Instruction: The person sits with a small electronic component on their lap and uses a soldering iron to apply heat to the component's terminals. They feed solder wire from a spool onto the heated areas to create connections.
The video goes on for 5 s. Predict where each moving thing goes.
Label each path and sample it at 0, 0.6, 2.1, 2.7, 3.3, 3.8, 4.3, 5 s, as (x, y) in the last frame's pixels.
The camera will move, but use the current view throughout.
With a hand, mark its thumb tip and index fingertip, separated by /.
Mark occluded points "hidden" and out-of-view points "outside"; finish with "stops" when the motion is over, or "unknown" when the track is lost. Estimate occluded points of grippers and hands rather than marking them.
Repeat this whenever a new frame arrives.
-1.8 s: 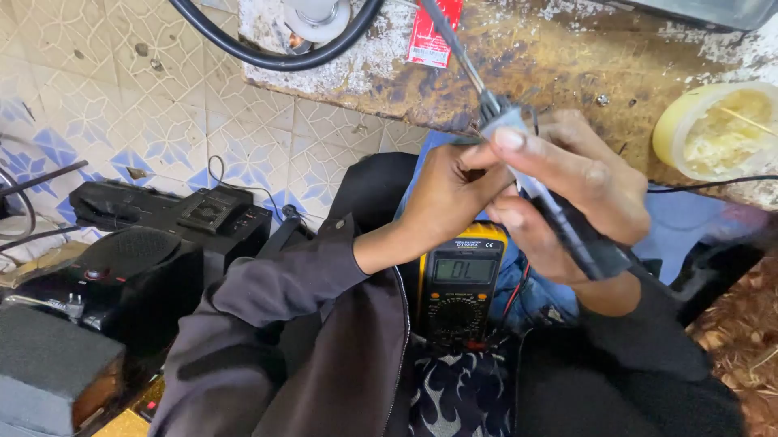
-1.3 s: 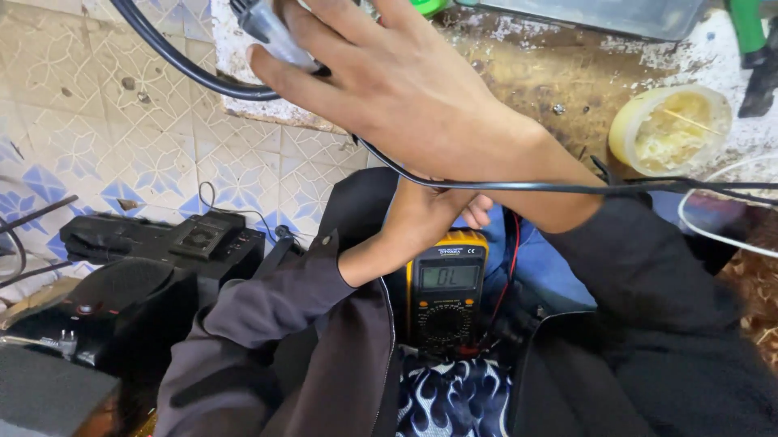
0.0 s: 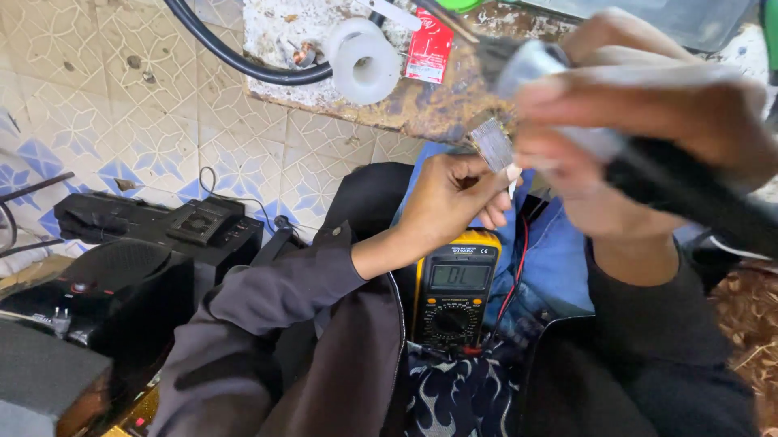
soldering iron: (529, 73) (444, 108) (595, 124) (577, 110) (576, 114) (637, 150) (711, 275) (674, 280)
small green circuit board with white plug: (514, 178) hidden (521, 164) (519, 162) (522, 161) (523, 161) (523, 155) (518, 157)
left hand: (517, 172)/(506, 207) (487, 180)/(498, 207) (523, 168)/(512, 207) (521, 168)/(510, 206) (522, 169)/(511, 208) (522, 170)/(512, 206) (523, 168)/(521, 198) (519, 168)/(517, 201)
right hand: (537, 116)/(530, 73) (458, 156)/(419, 135) (606, 168)/(635, 130) (608, 149)/(610, 110) (605, 155)/(610, 115) (670, 191)/(657, 167) (755, 337)/(717, 300) (638, 299)/(663, 288)

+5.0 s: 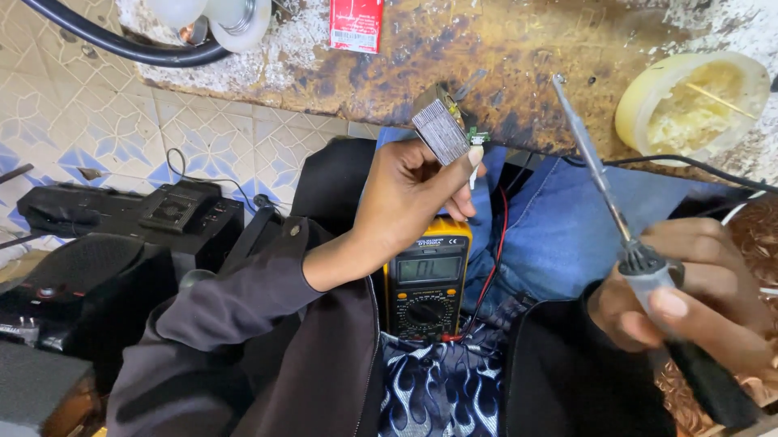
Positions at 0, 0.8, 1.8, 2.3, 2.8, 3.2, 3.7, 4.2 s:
soldering iron: (648, 274) (486, 102) (483, 95) (481, 82) (594, 120) (540, 121) (543, 115) (542, 112)
small green circuit board with white plug: (477, 142) hidden hidden hidden (460, 139) (458, 135) stops
small grey laminated transformer: (439, 125) (435, 128) (435, 121) (435, 113) stops
left hand: (477, 157)/(479, 191) (458, 168)/(448, 201) (445, 152)/(428, 202) (444, 153)/(436, 197) (454, 160)/(464, 160) (450, 156)/(459, 164) (460, 151)/(454, 197) (461, 147)/(453, 202)
right hand: (610, 295)/(637, 283) (447, 146)/(448, 133) (437, 149)/(445, 127) (430, 137)/(439, 111) (510, 163)/(543, 145) (479, 147)/(501, 139) (484, 144)/(502, 134) (486, 142)/(500, 134)

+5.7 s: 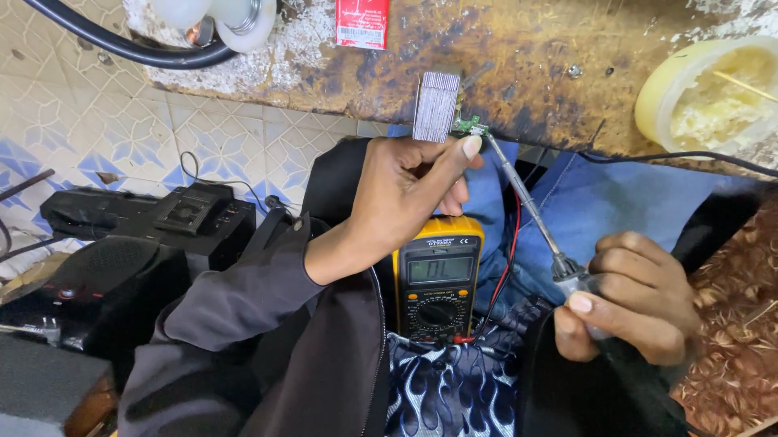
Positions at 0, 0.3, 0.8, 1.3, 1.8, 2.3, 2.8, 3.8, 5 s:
soldering iron: (574, 282) (565, 281) (557, 281) (543, 280) (536, 282) (533, 285) (541, 281) (552, 275) (555, 278)
left hand: (468, 150)/(482, 176) (468, 152)/(480, 181) (466, 152)/(479, 182) (469, 152)/(479, 186) (470, 150)/(480, 189) (470, 150)/(481, 186) (468, 151)/(470, 196) (469, 150)/(469, 197) (467, 150)/(478, 185)
right hand: (565, 310)/(582, 297) (557, 308)/(572, 295) (547, 307)/(556, 294) (532, 312)/(539, 300) (522, 309)/(527, 302) (517, 323)/(520, 305) (519, 328)/(532, 298) (537, 318)/(537, 279) (542, 317)/(548, 285)

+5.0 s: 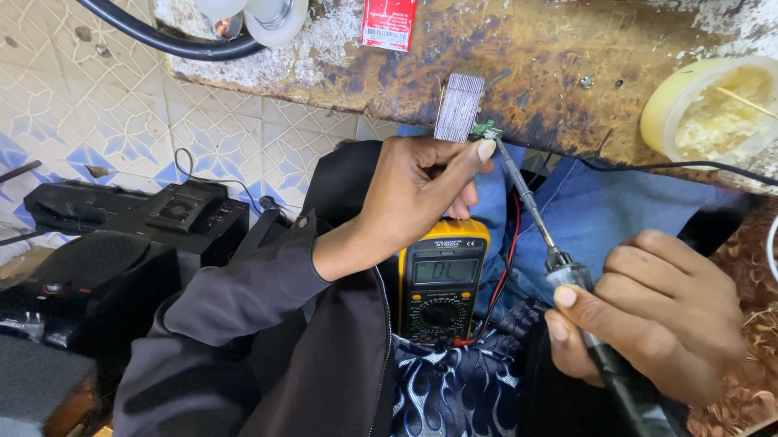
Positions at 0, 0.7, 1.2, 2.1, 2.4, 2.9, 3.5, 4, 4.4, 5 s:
soldering iron: (568, 277) (602, 283) (592, 279) (583, 271) (583, 272) (571, 275) (566, 283) (593, 294) (606, 299) (617, 300)
white solder wire spool: (260, 13) (260, 13) (260, 13) (260, 13) (260, 13) (260, 13) (260, 13) (260, 13) outside (445, 209)
left hand: (485, 150)/(490, 186) (485, 150)/(492, 181) (482, 150)/(478, 193) (486, 151)/(474, 198) (485, 152)/(474, 199) (485, 151)/(471, 199) (484, 152)/(477, 198) (456, 167)/(418, 186) (303, 14)/outside (478, 199)/(443, 168)
right hand: (553, 315)/(562, 283) (599, 318)/(619, 299) (589, 313)/(612, 294) (581, 304)/(596, 283) (583, 307)/(593, 285) (568, 305)/(584, 296) (561, 320)/(577, 303) (595, 329)/(612, 317) (610, 337)/(628, 319) (635, 342)/(643, 320)

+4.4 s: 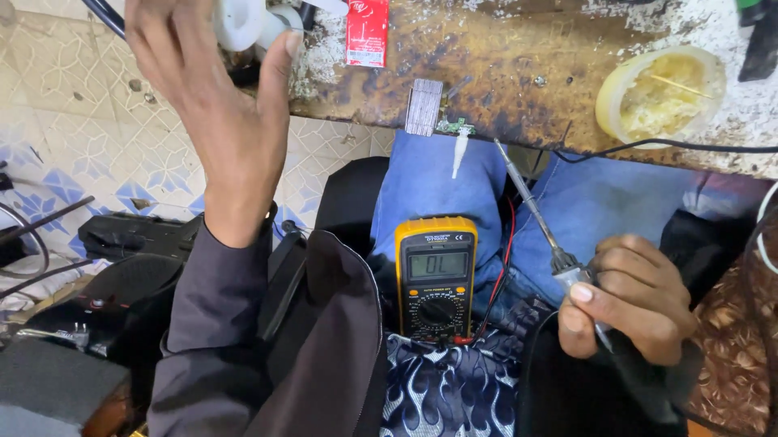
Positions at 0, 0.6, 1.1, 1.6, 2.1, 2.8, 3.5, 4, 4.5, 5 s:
soldering iron: (570, 274) (581, 275) (652, 281) (635, 281) (633, 281) (643, 269) (611, 262) (584, 250) (570, 243) (567, 242)
white solder wire spool: (253, 22) (400, 189) (384, 195) (385, 196) (384, 197) (326, 124) (252, 33) stops
left hand: (289, 44)/outside (438, 183)/(404, 156) (426, 181)/(392, 173) stops
right hand: (575, 308)/(591, 291) (598, 312)/(606, 293) (694, 293)/(678, 291) (670, 260)/(687, 293) (646, 248)/(678, 303) (696, 302)/(673, 296) (646, 317)/(629, 279) (601, 295)/(613, 274) (574, 278)/(586, 263) (568, 275)/(581, 262)

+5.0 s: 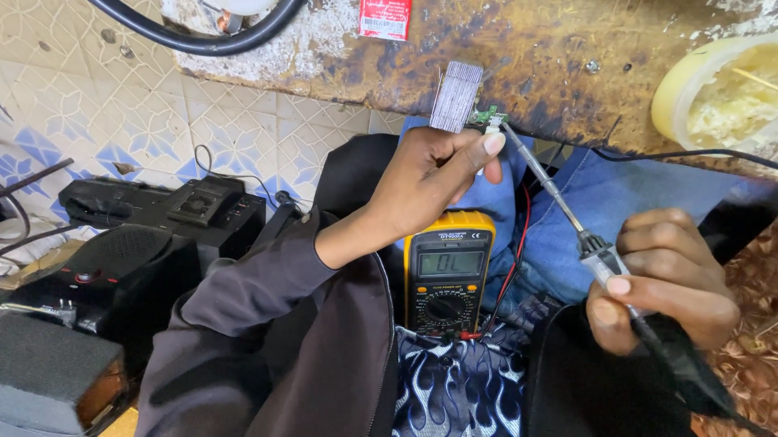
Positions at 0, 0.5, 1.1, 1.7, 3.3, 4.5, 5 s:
soldering iron: (601, 259) (603, 256) (599, 260) (593, 259) (680, 110) (658, 104) (658, 104)
small green circuit board with white plug: (491, 120) (493, 121) (493, 122) (492, 122) (479, 141) (475, 147) (475, 146)
left hand: (492, 144)/(489, 192) (494, 144)/(489, 191) (492, 144)/(490, 192) (494, 146)/(490, 192) (489, 157)/(478, 201) (486, 165)/(477, 207) (485, 162)/(473, 205)
right hand: (600, 297)/(613, 280) (605, 295)/(618, 280) (602, 298)/(616, 281) (586, 298)/(602, 285) outside/(755, 128) (740, 71)/(730, 91) (769, 140)/(730, 149)

